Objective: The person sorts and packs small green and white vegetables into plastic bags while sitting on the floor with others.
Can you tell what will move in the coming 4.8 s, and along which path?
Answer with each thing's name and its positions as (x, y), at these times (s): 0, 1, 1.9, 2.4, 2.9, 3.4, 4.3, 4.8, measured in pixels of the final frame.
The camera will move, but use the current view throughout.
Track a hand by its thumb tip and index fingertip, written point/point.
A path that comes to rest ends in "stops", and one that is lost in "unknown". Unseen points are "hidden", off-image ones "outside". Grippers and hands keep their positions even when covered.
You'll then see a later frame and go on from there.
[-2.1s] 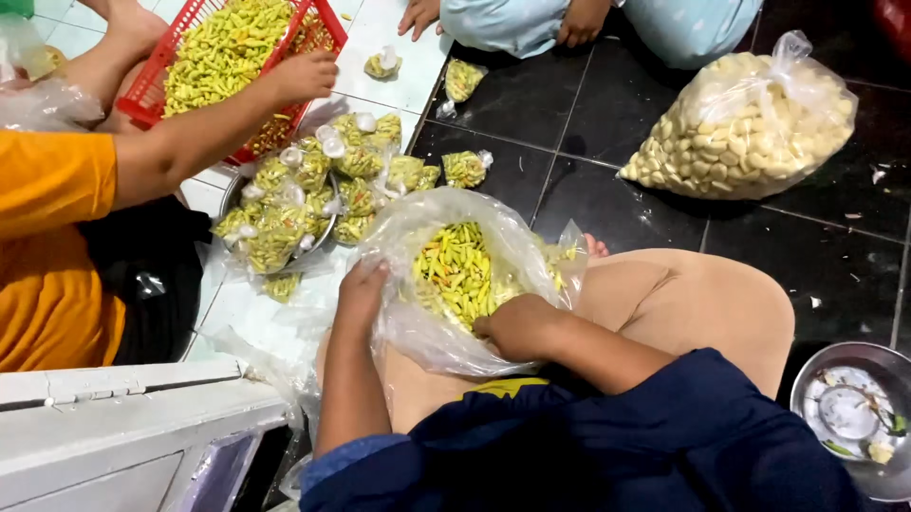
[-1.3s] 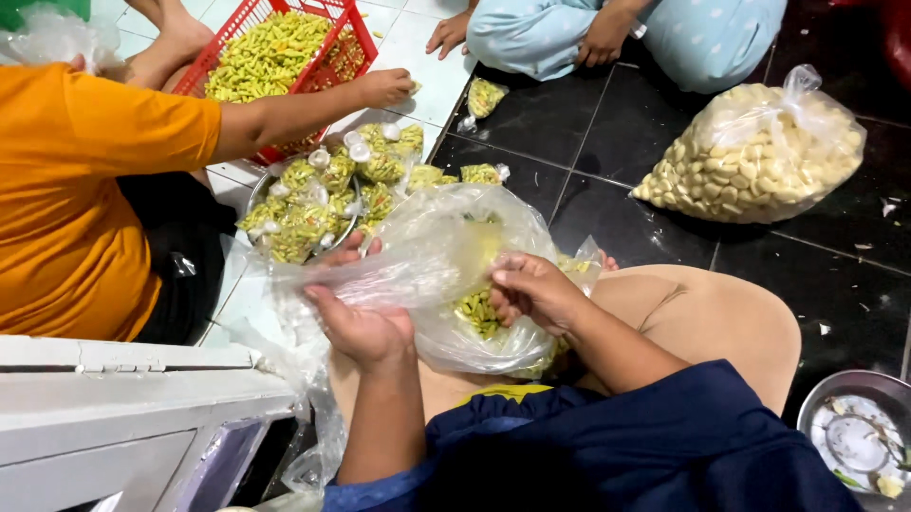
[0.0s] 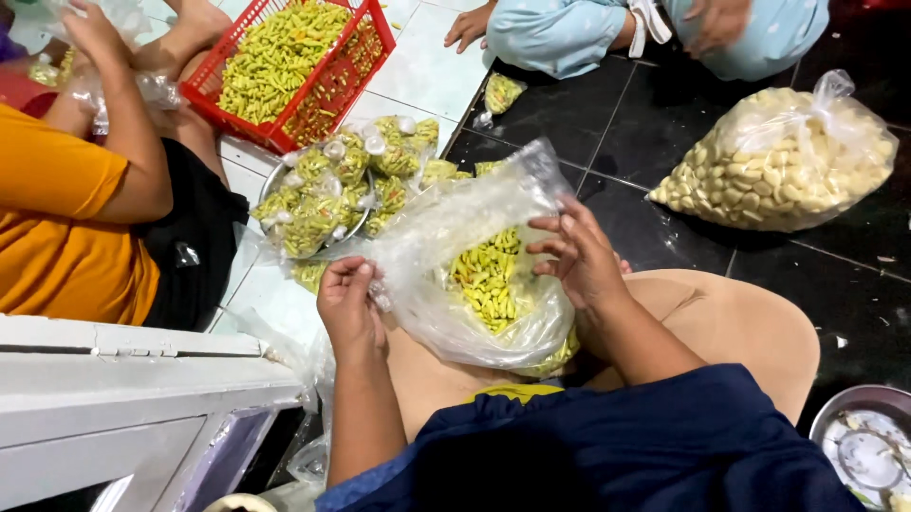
small clear plastic bag: (458, 213) (483, 260) (484, 273) (490, 277) (482, 275) (492, 268) (497, 274) (485, 272)
left hand: (368, 266)/(356, 259) (485, 291)/(490, 282) (450, 279)/(455, 299) (516, 315)/(489, 304) (485, 320)/(473, 272) (480, 310)/(476, 277) (471, 295)/(463, 285) (473, 301)/(455, 285)
right hand: (566, 215)/(560, 199) (503, 282)/(512, 284) (517, 285)/(502, 256) (515, 293)/(514, 283) (503, 301)/(511, 294) (509, 303)/(511, 281) (760, 101)/(839, 45) (485, 324)/(494, 295)

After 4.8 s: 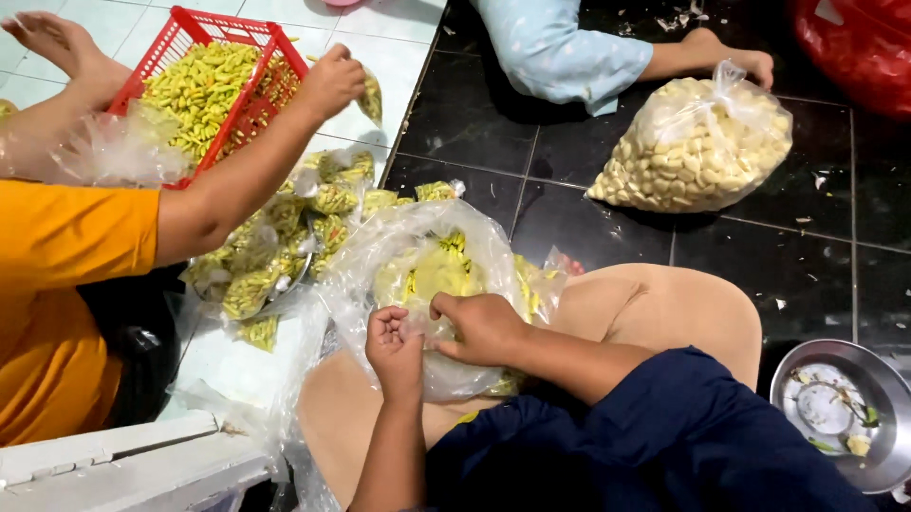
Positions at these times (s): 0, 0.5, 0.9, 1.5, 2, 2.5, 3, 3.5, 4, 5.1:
small clear plastic bag: (430, 296) (427, 311) (449, 292) (414, 272) (412, 270) (430, 284) (422, 300) (399, 289) (405, 290) (394, 284)
left hand: (423, 326)/(403, 313) (451, 367)/(401, 290) (458, 327)/(449, 277) (432, 283)/(399, 268) (432, 281)/(402, 270) (442, 285)/(424, 291) (456, 360)/(436, 264) (435, 301)/(397, 265) (440, 301)/(408, 266) (429, 289)/(391, 266)
right hand: (437, 348)/(442, 317) (466, 323)/(462, 316) (487, 207)/(451, 224) (487, 232)/(476, 171) (498, 243)/(461, 201) (458, 295)/(438, 277) (451, 309)/(455, 309) (464, 277)/(441, 245) (457, 287)/(406, 285) (455, 333)/(441, 316)

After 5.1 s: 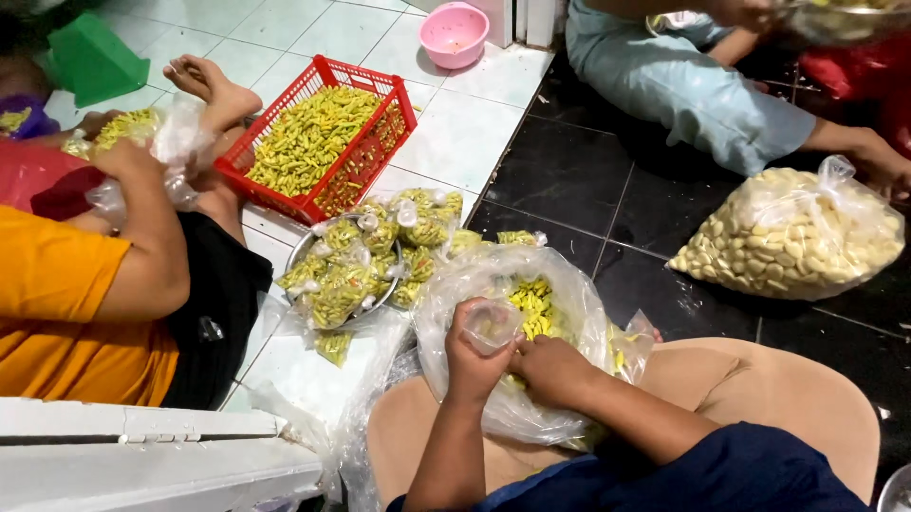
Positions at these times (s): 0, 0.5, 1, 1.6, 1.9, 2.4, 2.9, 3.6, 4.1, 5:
small clear plastic bag: (491, 327) (484, 322) (486, 320) (480, 328) (484, 330) (492, 328) (489, 330) (484, 329) (499, 333) (536, 333)
handful of green chilies: hidden hidden hidden hidden hidden hidden hidden hidden (570, 350) (537, 318)
left hand: (524, 338)/(492, 309) (521, 338)/(491, 306) (516, 341)/(494, 296) (521, 343)/(485, 303) (525, 343)/(487, 305) (524, 347)/(499, 305) (523, 350)/(495, 306) (518, 346)/(489, 304) (535, 344)/(502, 307) (549, 343)/(532, 311)
right hand: (532, 386)/(518, 366) (523, 382)/(512, 365) (525, 383)/(518, 372) (532, 392)/(527, 374) (538, 389)/(534, 381) (544, 395)/(535, 378) (534, 395)/(518, 374) (552, 407)/(532, 386) (564, 334)/(547, 326) (544, 298)/(545, 288)

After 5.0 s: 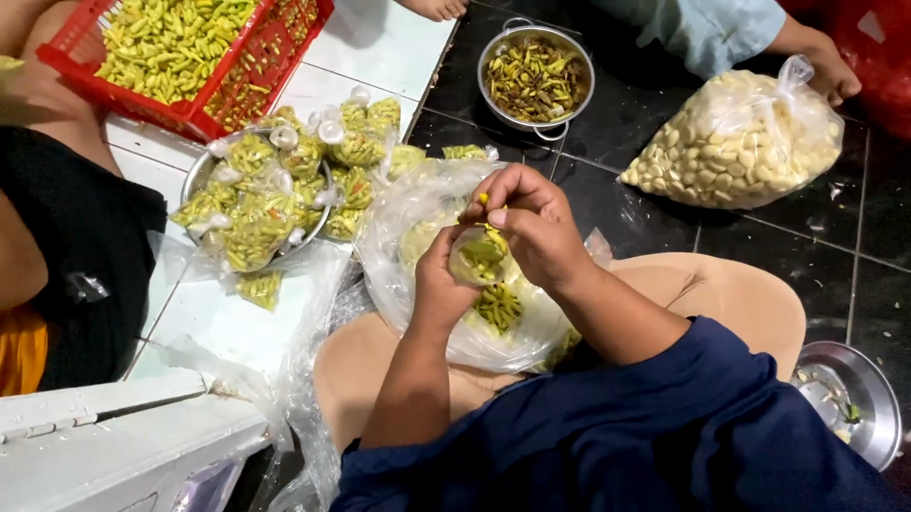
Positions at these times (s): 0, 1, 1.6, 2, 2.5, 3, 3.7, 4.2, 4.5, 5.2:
small clear plastic bag: (480, 257) (443, 245) (431, 260) (454, 262) (463, 260) (465, 242) (460, 246) (465, 250) (486, 241) (463, 252)
handful of green and orange chilies: hidden hidden hidden (497, 264) (507, 244) (480, 209) hidden hidden hidden hidden
left hand: (493, 267)/(476, 234) (477, 261)/(427, 213) (432, 262)/(427, 253) (432, 244)/(426, 238) (452, 247)/(448, 246) (441, 221)/(451, 224) (429, 223)/(434, 223) (442, 223)/(447, 216) (506, 288)/(477, 227) (494, 308)/(494, 301)
right hand: (494, 219)/(494, 207) (477, 288)/(475, 255) (480, 318)/(471, 302) (479, 226)/(484, 236) (488, 207)/(496, 212) (474, 189)/(476, 175) (475, 201)/(444, 204) (446, 264)/(443, 221) (472, 223)/(464, 206) (458, 258)/(448, 247)

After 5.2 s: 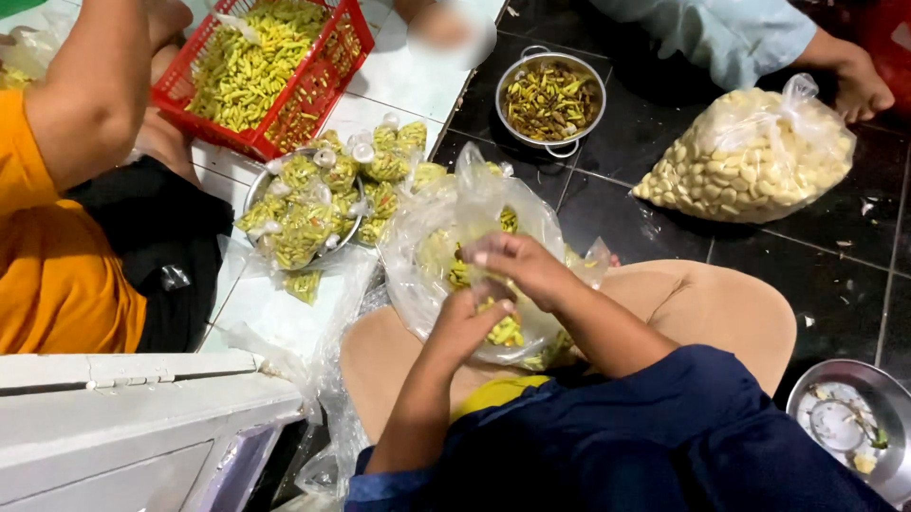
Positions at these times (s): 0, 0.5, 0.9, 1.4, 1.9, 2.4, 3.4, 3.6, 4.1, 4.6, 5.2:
small clear plastic bag: (484, 256) (563, 313) (494, 319) (458, 349) (489, 286) (494, 280) hidden hidden hidden hidden hidden
small clear plastic bag: hidden hidden hidden hidden hidden hidden (345, 295) (326, 265) (433, 241) (515, 255) (509, 288)
left hand: (512, 310)/(514, 303) (566, 362)/(567, 360) (478, 317)/(484, 309) (472, 301)/(474, 306) (481, 273)/(488, 258) (499, 286)/(494, 288) (327, 327)/(329, 332) (328, 313)/(326, 317) (442, 316)/(432, 307) (476, 307)/(471, 300) (492, 315)/(494, 295)
right hand: (477, 261)/(469, 251) (624, 172)/(582, 190) (522, 338)/(527, 322) (496, 320)/(493, 333) (476, 295)/(488, 275) (504, 270)/(506, 271) (514, 302)/(519, 300) (513, 310)/(518, 307) (619, 197)/(601, 147) (560, 235)/(553, 232) (530, 328)/(524, 321)

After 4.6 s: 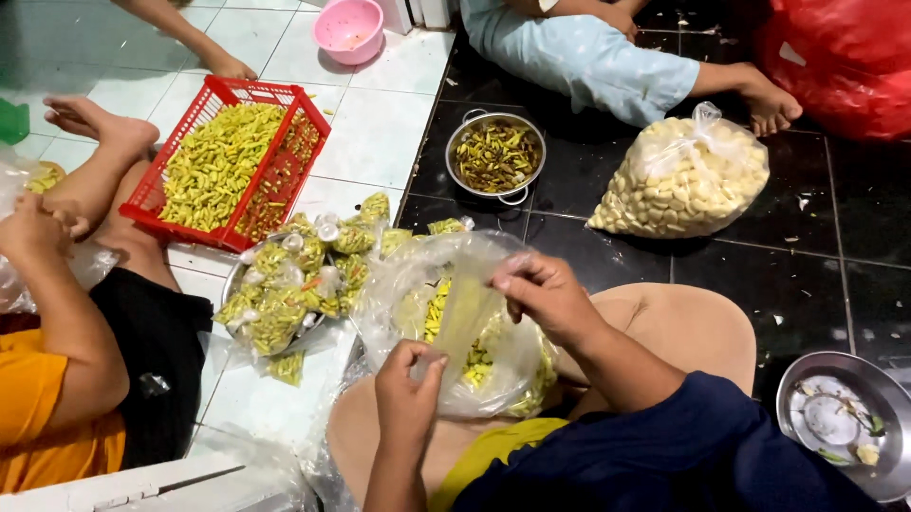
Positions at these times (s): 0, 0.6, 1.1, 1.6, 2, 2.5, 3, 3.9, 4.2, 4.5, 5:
small clear plastic bag: (467, 310) (464, 343) (464, 340) (484, 335) (473, 343) (491, 357) (492, 372) (465, 372) (472, 372) (481, 350) (475, 342)
left hand: (441, 365)/(435, 359) (453, 372)/(452, 352) (464, 374)/(457, 376) (468, 370)/(462, 357) (472, 373)/(481, 377) (477, 387)/(470, 384) (485, 400)/(479, 411) (447, 373)/(453, 363) (458, 375)/(459, 361) (505, 387)/(481, 344) (474, 369)/(460, 341)
right hand: (503, 285)/(496, 283) (490, 379)/(483, 374) (503, 366)/(490, 357) (510, 357)/(514, 349) (511, 359)/(498, 350) (515, 371)/(507, 371) (511, 371)/(508, 374) (496, 386)/(490, 375) (501, 369)/(497, 360) (506, 355)/(505, 349) (501, 363)/(506, 358)

